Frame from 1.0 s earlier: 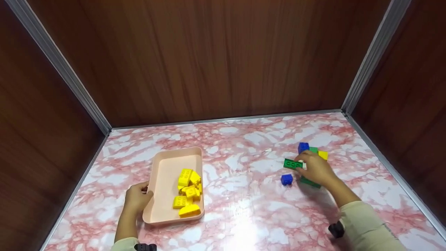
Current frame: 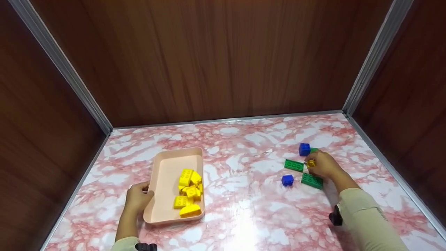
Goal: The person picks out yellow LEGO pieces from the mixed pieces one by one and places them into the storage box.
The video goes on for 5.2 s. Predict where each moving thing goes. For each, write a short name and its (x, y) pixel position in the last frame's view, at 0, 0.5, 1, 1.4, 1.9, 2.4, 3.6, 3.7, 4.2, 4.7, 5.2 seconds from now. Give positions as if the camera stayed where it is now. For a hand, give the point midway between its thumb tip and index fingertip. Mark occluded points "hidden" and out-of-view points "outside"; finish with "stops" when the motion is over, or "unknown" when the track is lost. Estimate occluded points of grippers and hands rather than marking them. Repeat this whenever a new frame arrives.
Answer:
small yellow LEGO brick: (311, 163) (311, 162) (299, 158) (281, 159) (258, 161) (232, 168) (200, 203) stops
right hand: (310, 163) (309, 162) (297, 158) (280, 158) (257, 159) (231, 167) (199, 189) (200, 188) (223, 179) (261, 169) (301, 161)

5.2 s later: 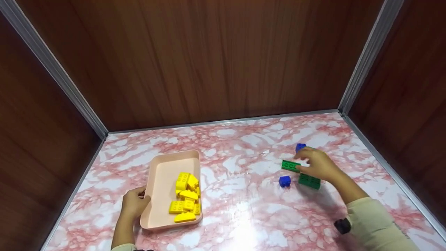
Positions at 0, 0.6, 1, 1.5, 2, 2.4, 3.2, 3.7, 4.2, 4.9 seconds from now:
yellow LEGO piece with a lip: (320, 156) (320, 156) (320, 156) (320, 157) (320, 158) (310, 156) (258, 165) (228, 174) (207, 186) (194, 188)
right hand: (297, 161) (322, 157) (321, 153) (319, 157) (320, 156) (310, 154) (258, 165) (229, 174) (208, 185) (194, 187)

